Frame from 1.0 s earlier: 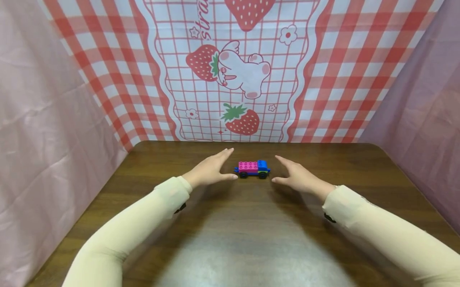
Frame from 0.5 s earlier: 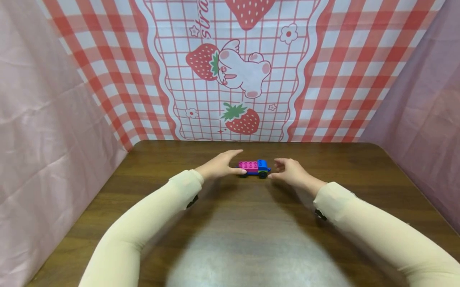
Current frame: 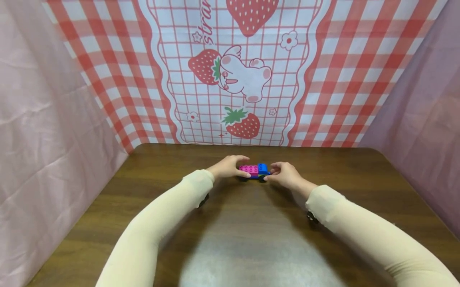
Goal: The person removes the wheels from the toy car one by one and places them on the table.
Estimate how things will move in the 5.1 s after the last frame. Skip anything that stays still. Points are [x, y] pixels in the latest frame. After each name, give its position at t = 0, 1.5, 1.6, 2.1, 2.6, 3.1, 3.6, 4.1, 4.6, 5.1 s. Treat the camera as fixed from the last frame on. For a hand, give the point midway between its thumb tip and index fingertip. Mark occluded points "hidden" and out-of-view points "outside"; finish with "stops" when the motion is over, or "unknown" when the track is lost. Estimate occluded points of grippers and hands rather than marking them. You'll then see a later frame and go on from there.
pink and blue toy car: [254, 171] [253, 163] [253, 162] [251, 157] [246, 157] [243, 160] [238, 159] [233, 159] [230, 161] [230, 162]
black toy wheel: [263, 178] [264, 167] [265, 165] [264, 158] [258, 156] [253, 156] [248, 154] [243, 154] [241, 155] [240, 157]
black toy wheel: [244, 179] [244, 172] [245, 172] [245, 169] [239, 170] [237, 174] [232, 173] [227, 173] [225, 175] [225, 176]
left hand: [254, 166] [258, 165] [259, 165] [257, 162] [251, 161] [250, 164] [246, 160] [240, 160] stops
right hand: [271, 171] [270, 160] [270, 158] [269, 150] [263, 148] [259, 149] [257, 149] [248, 157] [244, 162] [243, 161]

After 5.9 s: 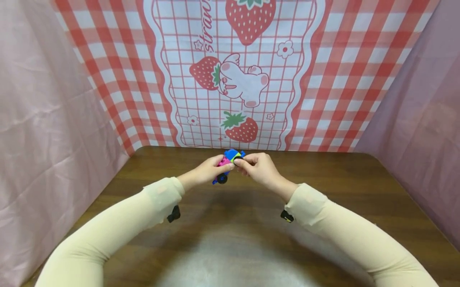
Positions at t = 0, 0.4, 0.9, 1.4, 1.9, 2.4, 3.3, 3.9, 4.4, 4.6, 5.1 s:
black toy wheel: [238, 160] [238, 160] [237, 158] [236, 159] [239, 158] [243, 157] [255, 155] [263, 158] [270, 162] [273, 163] [276, 168]
right hand: [240, 165] [241, 165] [240, 162] [241, 161] [244, 160] [249, 158] [260, 157] [269, 160] [276, 161] [277, 162] [281, 167]

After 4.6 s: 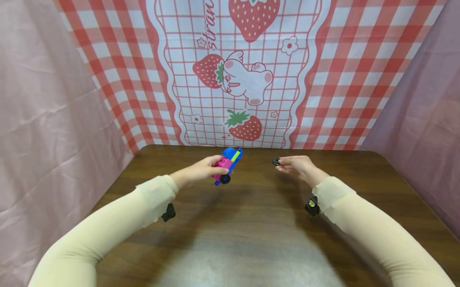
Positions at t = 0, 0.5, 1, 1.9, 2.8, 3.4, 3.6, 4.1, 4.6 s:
pink and blue toy car: [228, 164] [227, 164] [230, 163] [232, 160] [234, 159] [234, 157] [236, 158] stops
black toy wheel: [277, 162] [281, 167] [281, 171] [280, 172] hidden hidden hidden [281, 173] [281, 173]
black toy wheel: [225, 179] [225, 176] [226, 175] [229, 172] [232, 171] [232, 169] [234, 170] [235, 174] [233, 175]
left hand: [234, 167] [234, 164] [235, 163] [237, 159] [236, 157] [236, 156] [238, 156] [240, 157] [243, 160]
right hand: [282, 161] [285, 165] [287, 169] [288, 168] [272, 165] [246, 166] [241, 168] [240, 173] [235, 180]

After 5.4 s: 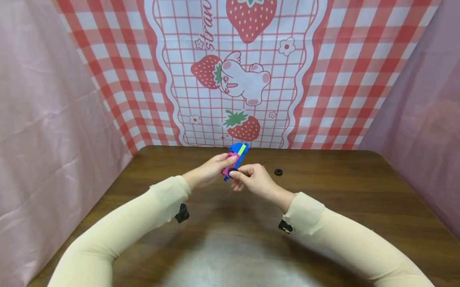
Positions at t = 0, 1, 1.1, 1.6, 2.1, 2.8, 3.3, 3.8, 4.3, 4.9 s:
pink and blue toy car: [234, 159] [233, 159] [232, 160] [232, 162] [230, 164] [229, 166] [228, 167] [228, 168] [228, 170] [230, 164]
black toy wheel: [233, 173] [233, 173] [234, 174] [234, 172] [239, 168] [251, 163] [257, 162] [270, 163] [283, 164] [288, 171]
left hand: [242, 160] [240, 158] [240, 159] [240, 160] [237, 161] [235, 164] [235, 165] [235, 166] [235, 168] [237, 162]
right hand: [235, 177] [236, 175] [237, 174] [240, 169] [246, 164] [258, 160] [264, 160] [277, 160] [289, 162] [295, 165]

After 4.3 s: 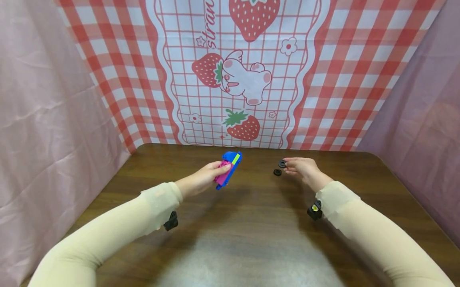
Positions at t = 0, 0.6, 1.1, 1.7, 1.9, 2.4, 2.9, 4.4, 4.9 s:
pink and blue toy car: [228, 169] [230, 163] [229, 162] [228, 163] [229, 164] [228, 164] [229, 165] [236, 168] [239, 170]
black toy wheel: [282, 164] [288, 171] stops
left hand: [235, 167] [237, 161] [236, 160] [235, 161] [235, 161] [235, 162] [236, 162] [244, 167] [247, 168]
right hand: [288, 162] [294, 165] [295, 168] [294, 170] [294, 169] [296, 169] [297, 168] [264, 158] [253, 159]

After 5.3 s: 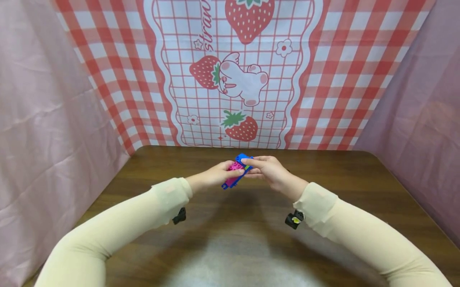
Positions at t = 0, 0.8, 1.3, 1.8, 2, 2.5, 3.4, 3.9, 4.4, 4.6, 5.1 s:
left hand: [246, 171] [244, 169] [245, 168] [239, 163] [237, 162] [234, 163] [247, 165] [251, 168] [247, 165] stops
right hand: [250, 160] [248, 161] [247, 165] [245, 168] [244, 170] [249, 169] [255, 159] [254, 157] [261, 157] [258, 162] [252, 169]

